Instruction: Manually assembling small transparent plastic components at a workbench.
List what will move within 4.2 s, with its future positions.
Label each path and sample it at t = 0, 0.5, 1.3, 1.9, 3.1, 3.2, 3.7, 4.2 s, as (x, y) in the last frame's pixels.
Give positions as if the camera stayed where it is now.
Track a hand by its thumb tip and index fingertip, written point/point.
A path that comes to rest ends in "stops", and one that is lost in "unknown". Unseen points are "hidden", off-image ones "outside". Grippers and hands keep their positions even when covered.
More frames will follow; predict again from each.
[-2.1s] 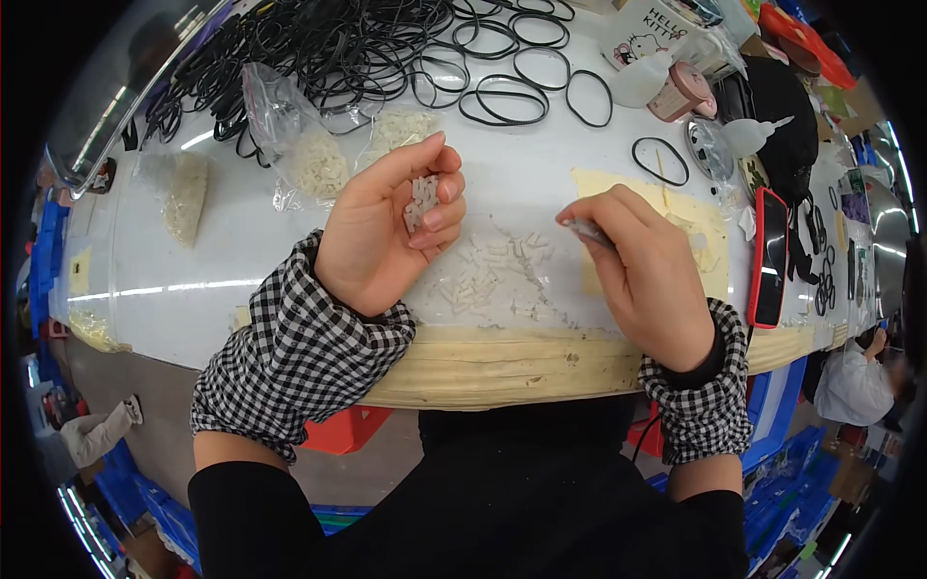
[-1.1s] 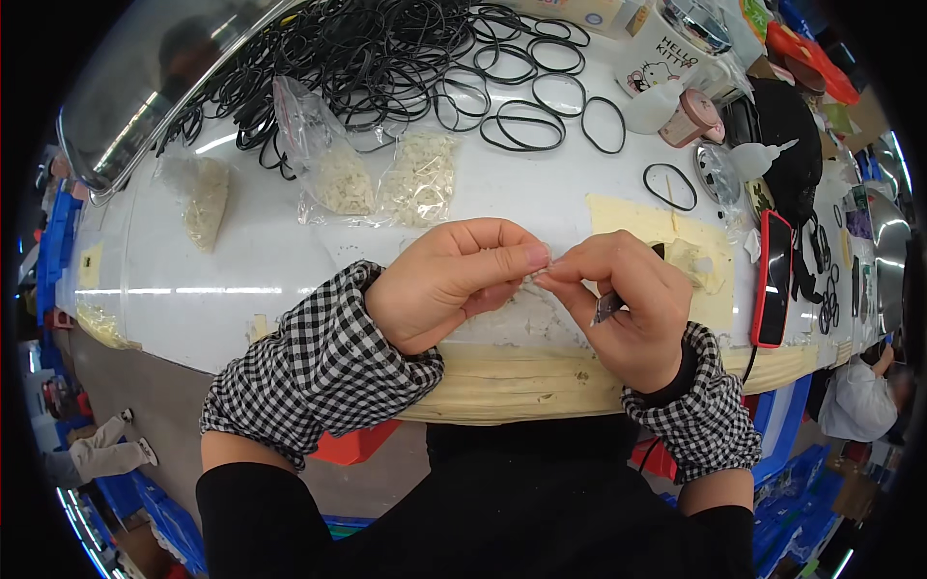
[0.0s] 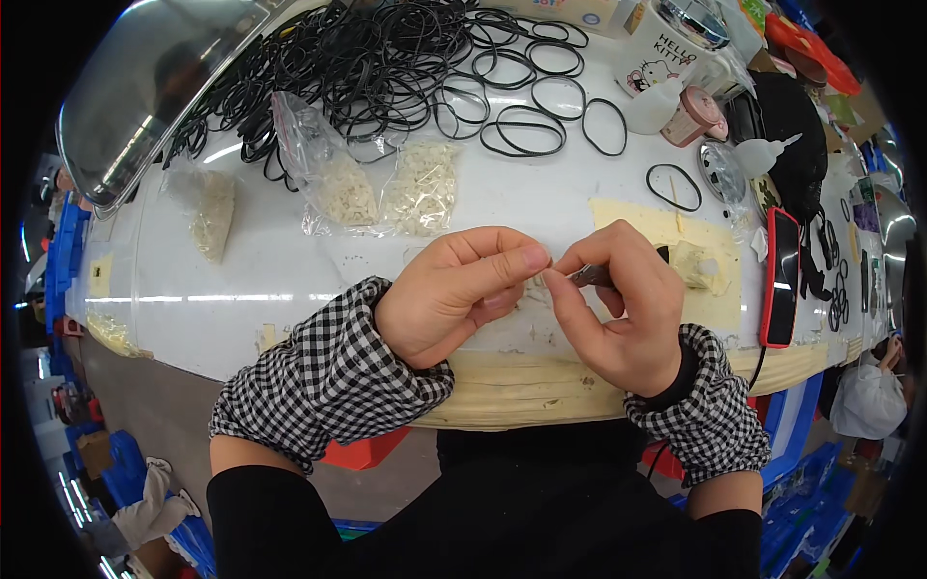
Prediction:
small metal craft knife: (589, 276) (711, 183) (616, 158) (553, 255) (574, 281) (583, 273) (565, 247) (562, 258)
tiny translucent plastic part: hidden hidden hidden hidden hidden hidden (526, 239) (530, 262)
left hand: (525, 248)/(539, 264) (459, 189)/(483, 214) (496, 204)/(521, 224) (516, 230)/(531, 245) (520, 238)/(547, 262) (518, 241)/(541, 265) (508, 221)/(528, 242) (516, 230)/(530, 248)
right hand: (568, 276)/(579, 261) (690, 190)/(703, 179) (612, 179)/(628, 166) (550, 261)/(561, 241) (564, 264)/(556, 240) (563, 263)/(558, 239) (534, 278)/(558, 256) (530, 277)/(571, 265)

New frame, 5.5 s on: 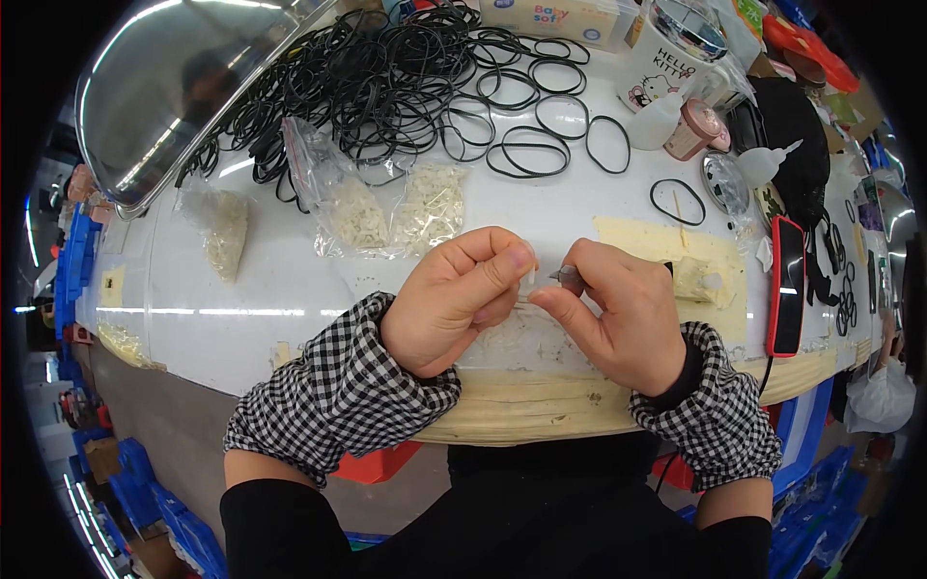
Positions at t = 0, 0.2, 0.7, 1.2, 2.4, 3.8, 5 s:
small metal craft knife: (569, 276) (581, 261) (606, 247) (573, 276) (570, 275) (566, 266) (566, 277)
left hand: (516, 247)/(529, 265) (507, 232)/(510, 251) (503, 229)/(505, 251) (484, 221)/(501, 240) (529, 254)/(542, 286) (486, 226)/(500, 243) (526, 255)/(539, 289)
right hand: (537, 297)/(579, 287) (548, 281)/(586, 276) (576, 252)/(595, 250) (577, 288)/(588, 275) (540, 298)/(578, 287) (565, 281)/(575, 265) (536, 298)/(574, 288)

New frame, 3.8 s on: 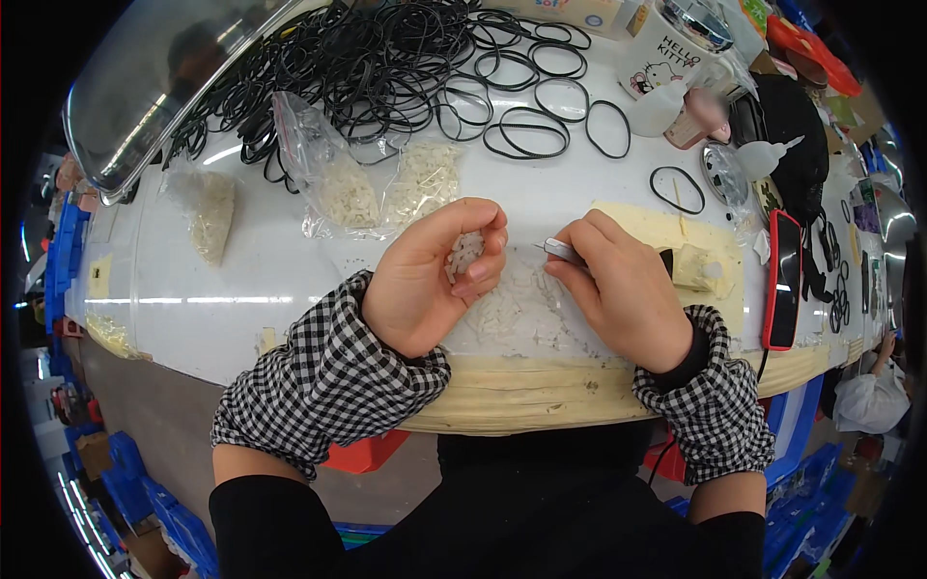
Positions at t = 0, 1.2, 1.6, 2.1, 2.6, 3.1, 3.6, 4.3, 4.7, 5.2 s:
small metal craft knife: (562, 250) (563, 261) (584, 249) (554, 247) (606, 253) (614, 264) (578, 309) (561, 296) (588, 277) (570, 264)
tiny translucent plastic part: hidden (538, 264) (527, 248) hidden hidden hidden hidden hidden hidden hidden
left hand: (480, 207)/(495, 225) (522, 237)/(535, 273) (508, 225)/(521, 259) (471, 208)/(492, 222) (528, 240)/(547, 264) (522, 231)/(545, 257) (466, 188)/(484, 218) (466, 189)/(484, 221) (533, 247)/(541, 260) (523, 243)/(537, 272)
right hand: (560, 266)/(570, 250) (532, 283)/(571, 273) (548, 266)/(578, 265) (552, 261)/(565, 245) (556, 252)/(569, 241) (550, 257)/(556, 232) (576, 303)/(576, 277) (576, 306)/(578, 281) (569, 282)/(573, 255) (536, 285)/(576, 272)

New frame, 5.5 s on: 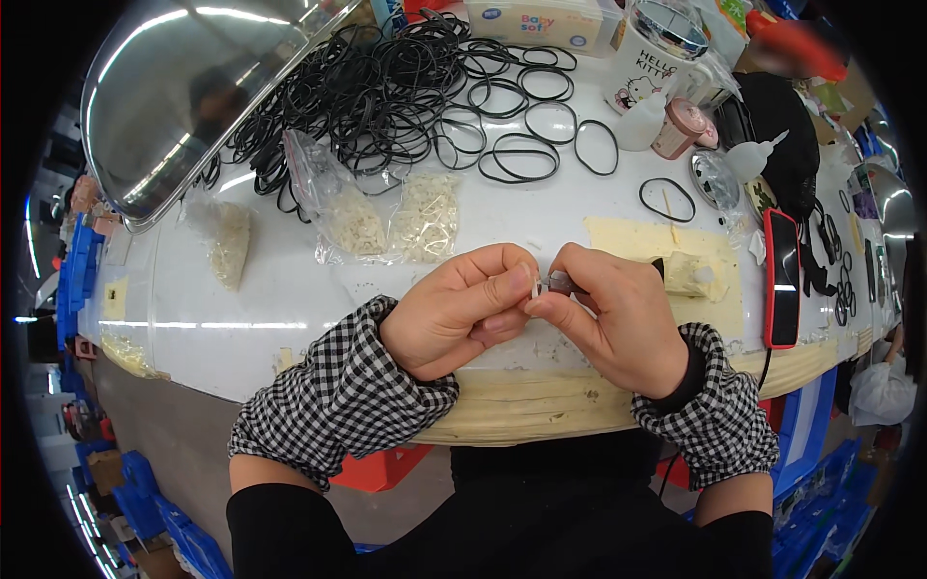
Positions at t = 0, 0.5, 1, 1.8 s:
small metal craft knife: (561, 284) (561, 286) (559, 293) (569, 244)
left hand: (520, 267)/(528, 290) (521, 271)/(526, 290) (521, 271)/(527, 292) (444, 222)/(462, 219)
right hand: (531, 307)/(566, 291) (531, 311)/(562, 296) (531, 316)/(559, 298) (556, 248)/(566, 234)

